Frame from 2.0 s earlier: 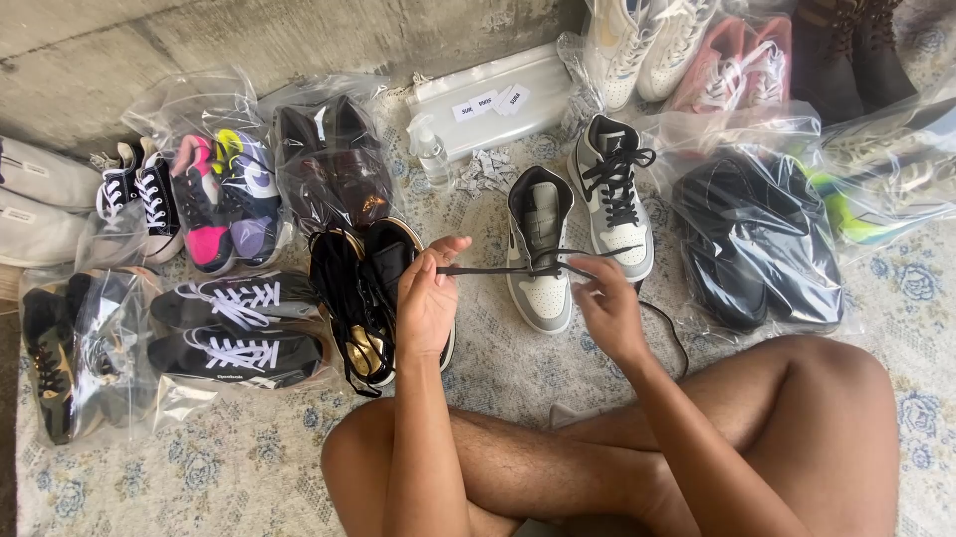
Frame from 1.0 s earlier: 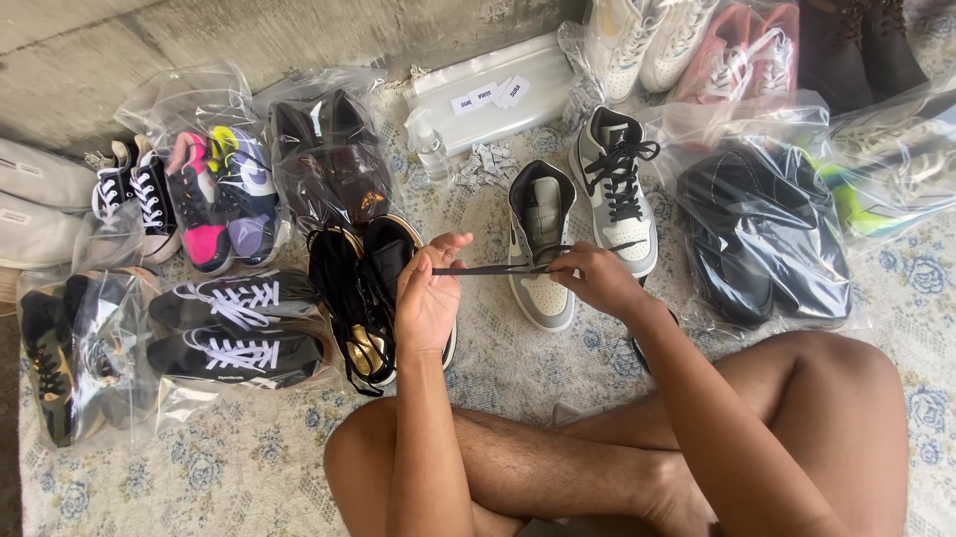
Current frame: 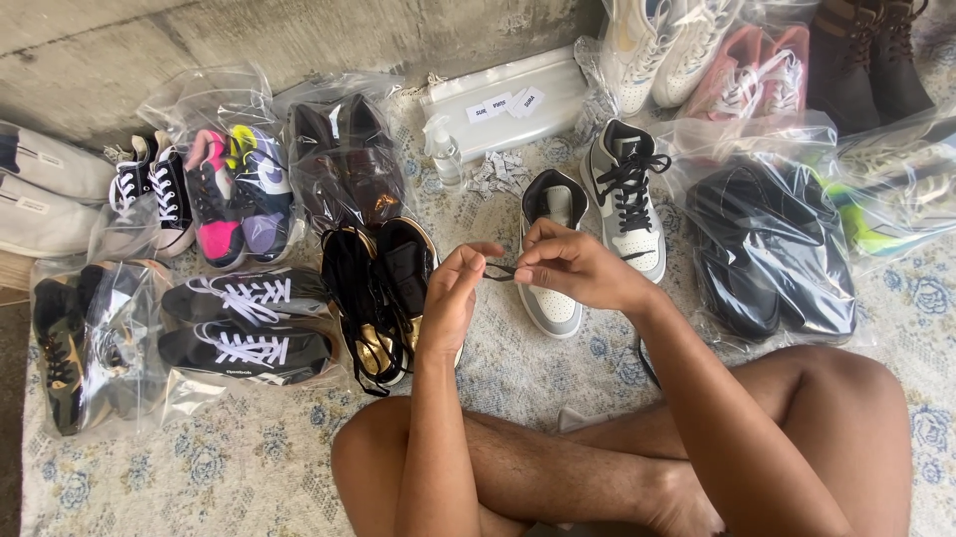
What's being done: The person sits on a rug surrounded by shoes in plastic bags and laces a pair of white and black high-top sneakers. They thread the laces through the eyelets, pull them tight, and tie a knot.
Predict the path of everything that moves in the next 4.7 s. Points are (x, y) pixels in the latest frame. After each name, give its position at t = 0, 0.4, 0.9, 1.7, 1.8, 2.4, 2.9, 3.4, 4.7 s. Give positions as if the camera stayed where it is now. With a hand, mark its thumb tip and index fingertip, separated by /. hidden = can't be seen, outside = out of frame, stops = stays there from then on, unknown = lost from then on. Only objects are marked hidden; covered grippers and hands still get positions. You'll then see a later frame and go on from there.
black shoelace: (511, 273) (507, 273) (519, 260) (550, 267) (552, 267) (548, 258) (545, 270) (553, 287) (561, 314)
left hand: (481, 258)/(481, 279) (495, 265)/(502, 269) (514, 260)/(519, 247) (548, 276)/(544, 271) (550, 276)/(543, 272) (546, 263)/(546, 263) (529, 265)/(530, 261) (535, 272)/(532, 272) (533, 274)/(538, 282)
right hand: (522, 279)/(517, 283) (518, 274)/(514, 282) (516, 261)/(518, 274) (560, 260)/(563, 279) (564, 259)/(566, 276) (558, 263)/(563, 280) (562, 273)/(565, 293) (573, 316)/(583, 329) (552, 274)/(548, 275)

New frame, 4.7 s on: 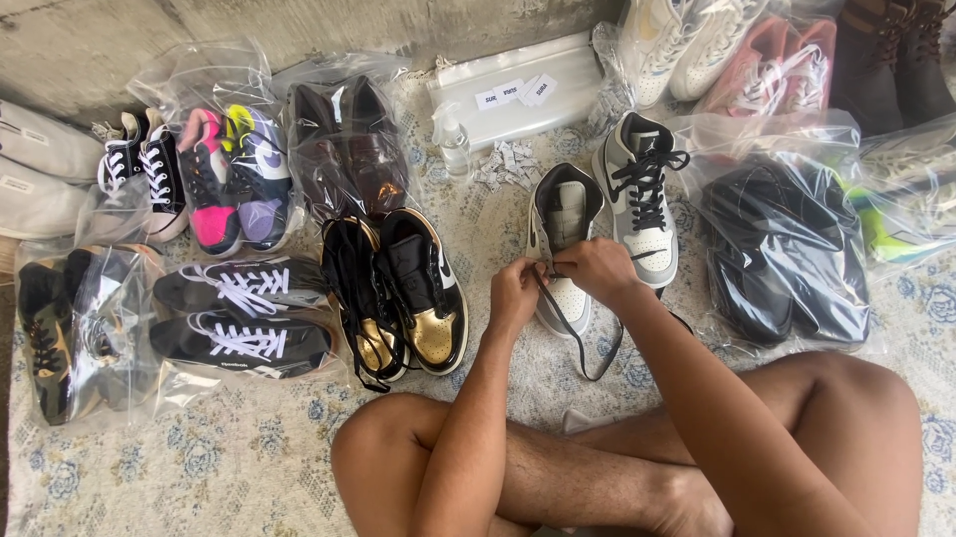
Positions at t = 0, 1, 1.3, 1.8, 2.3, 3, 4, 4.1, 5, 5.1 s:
black shoelace: (568, 306) (568, 302) (567, 298) (561, 271) (558, 270) (559, 266) (569, 267) (570, 266) stops
left hand: (540, 265)/(545, 273) (549, 267)/(543, 270) (548, 267)/(541, 270) (537, 252)/(544, 268) (465, 233)/(499, 244) (429, 247)/(418, 228) (442, 252)/(422, 235) (443, 251)/(423, 234) (507, 285)/(492, 281) (505, 290)/(480, 279)
right hand: (559, 265)/(555, 266) (568, 262)/(569, 271) (568, 258)/(571, 270) (578, 259)/(569, 272) (580, 254)/(585, 256) (593, 254)/(600, 254) (597, 254)/(607, 263) (608, 254)/(619, 262) (663, 241)/(677, 254) (665, 239)/(679, 253)

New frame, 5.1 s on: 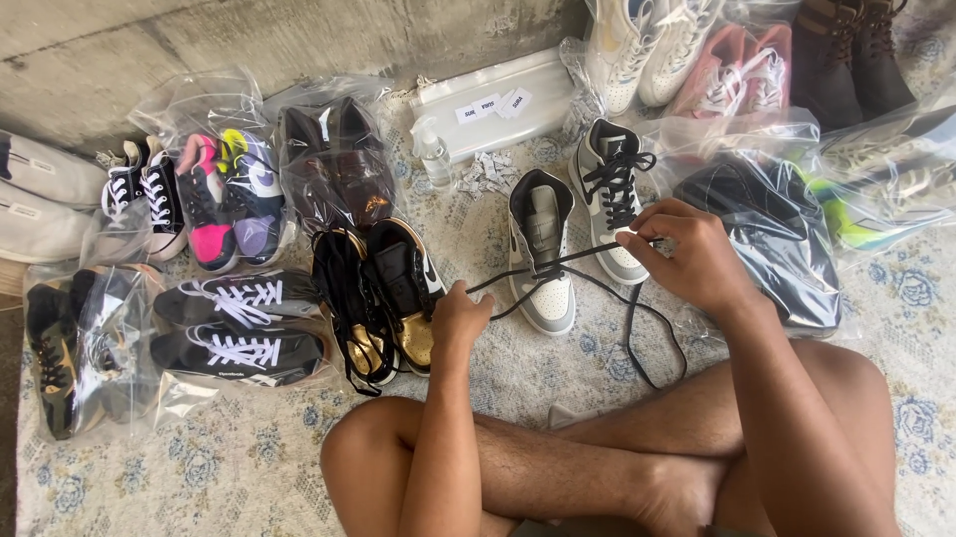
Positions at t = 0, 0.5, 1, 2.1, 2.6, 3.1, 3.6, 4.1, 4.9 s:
black shoelace: (553, 270) (547, 273) (533, 278) (560, 276) (563, 274) (545, 285) (549, 286) (542, 278) (547, 275)
left hand: (489, 297)/(465, 288) (526, 283)/(519, 273) (529, 277)/(523, 252) (525, 279)/(531, 260) (519, 278)/(531, 260) (529, 287)/(531, 275) (541, 294)/(543, 291) (492, 273)/(495, 253) (513, 272)/(516, 260)
right hand: (625, 239)/(640, 252) (589, 254)/(595, 239) (546, 276)/(545, 273) (597, 259)/(601, 257) (598, 270)/(600, 254) (556, 304)/(560, 287) (558, 302)/(564, 291) (571, 312)/(569, 299) (573, 285)/(565, 269)

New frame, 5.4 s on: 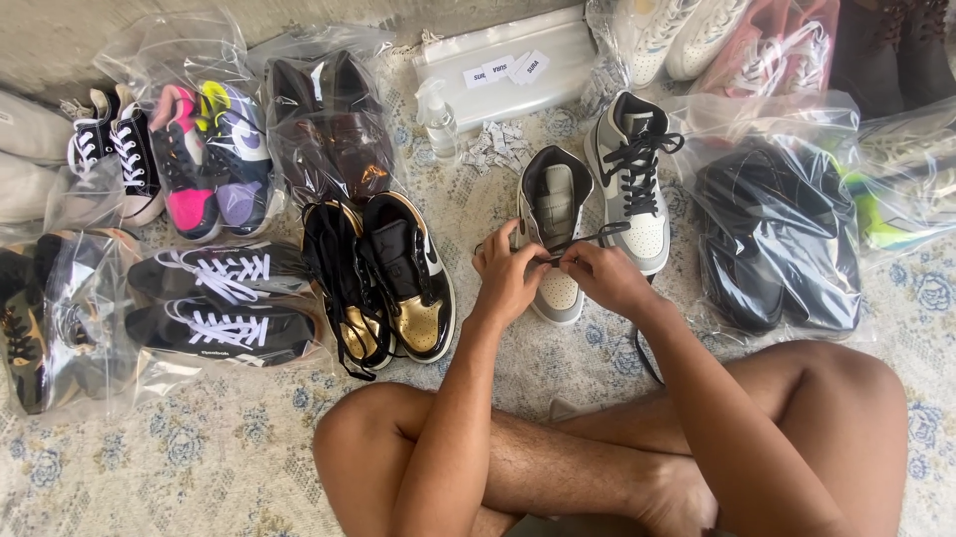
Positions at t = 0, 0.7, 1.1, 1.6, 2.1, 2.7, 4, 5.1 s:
black shoelace: (557, 258) (557, 262) (563, 261) (588, 263) (596, 258) (549, 262) (595, 245) (605, 247)
left hand: (549, 265)/(544, 258) (550, 266)/(544, 263) (546, 267)/(553, 243) (543, 260)/(555, 241) (524, 255)/(550, 241) (524, 270)/(523, 257) (547, 263)/(549, 235) (540, 259)/(549, 256)
right hand: (570, 269)/(564, 264) (566, 259)/(565, 249) (573, 258)/(576, 255) (600, 246)/(599, 240) (621, 256)/(621, 242) (568, 252)/(566, 249) (643, 233)/(645, 227) (688, 235)/(685, 227)

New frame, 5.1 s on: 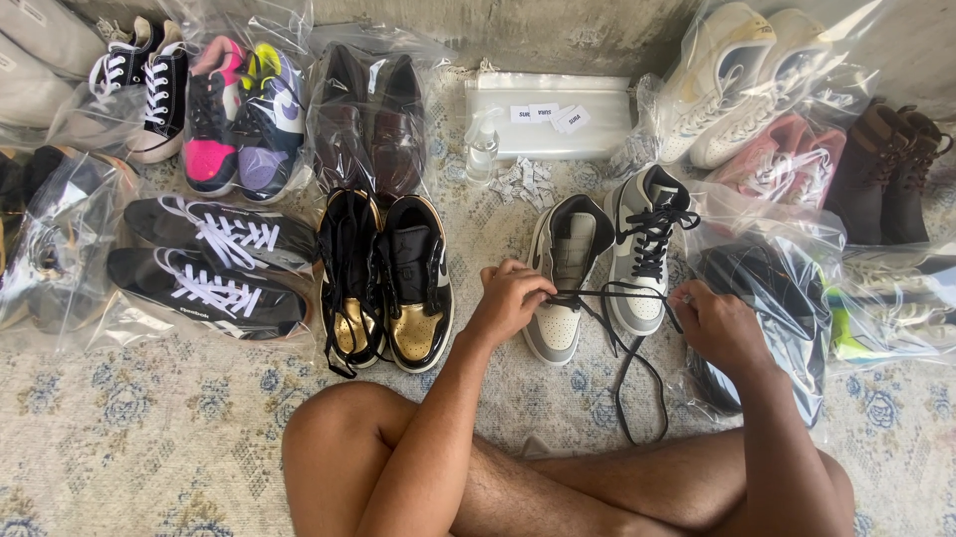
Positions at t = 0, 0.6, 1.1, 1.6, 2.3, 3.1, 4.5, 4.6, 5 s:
black shoelace: (605, 298) (610, 303) (609, 303) (614, 301) (607, 303) (564, 297) (576, 304) stops
left hand: (544, 295)/(553, 294) (534, 305)/(555, 266) (551, 312)/(557, 278) (556, 308)/(559, 279) (549, 299)/(560, 277) (550, 307)/(559, 278) (571, 330)/(541, 269) stops
right hand: (683, 305)/(680, 298) (684, 305)/(680, 298) (687, 306)/(684, 298) (734, 299)/(734, 291) (710, 306)/(704, 293) (579, 292)/(582, 294) (585, 294)/(595, 296) stops

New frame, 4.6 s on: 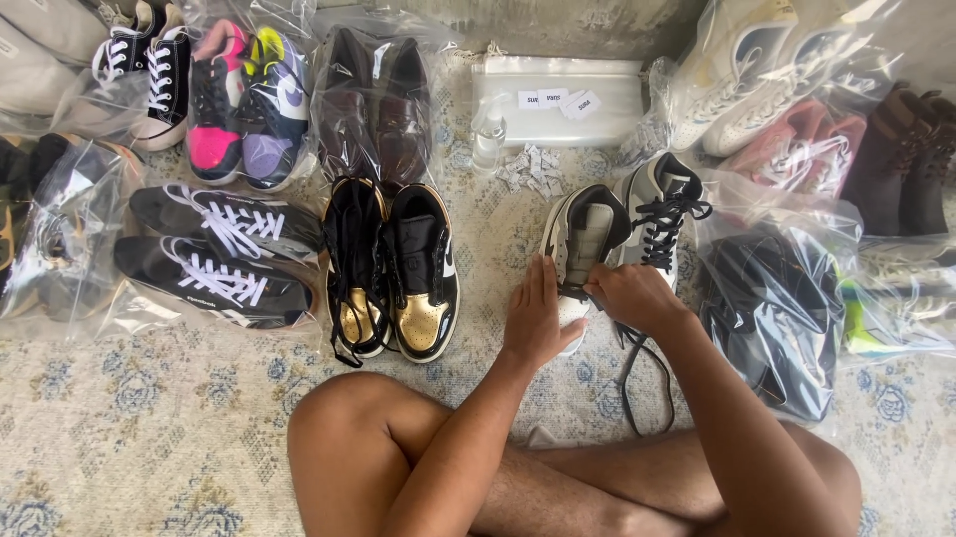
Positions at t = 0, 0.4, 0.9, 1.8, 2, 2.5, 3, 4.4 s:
black shoelace: (586, 294) (584, 291) (585, 291) (609, 289) (602, 282) (596, 275) (600, 295) (563, 294)
left hand: (582, 319)/(548, 260) (582, 317)/(547, 258) (585, 316)/(549, 257) (547, 283)/(557, 249) (596, 298)/(601, 256) (520, 243)/(525, 243) (419, 218)/(427, 194) (551, 295)/(535, 308)
right hand: (594, 286)/(604, 288) (594, 285)/(602, 286) (597, 305)/(606, 314) (683, 238)/(662, 283) (641, 253)/(625, 295) (673, 280)/(660, 317) (823, 380)/(801, 427) (571, 303)/(581, 313)

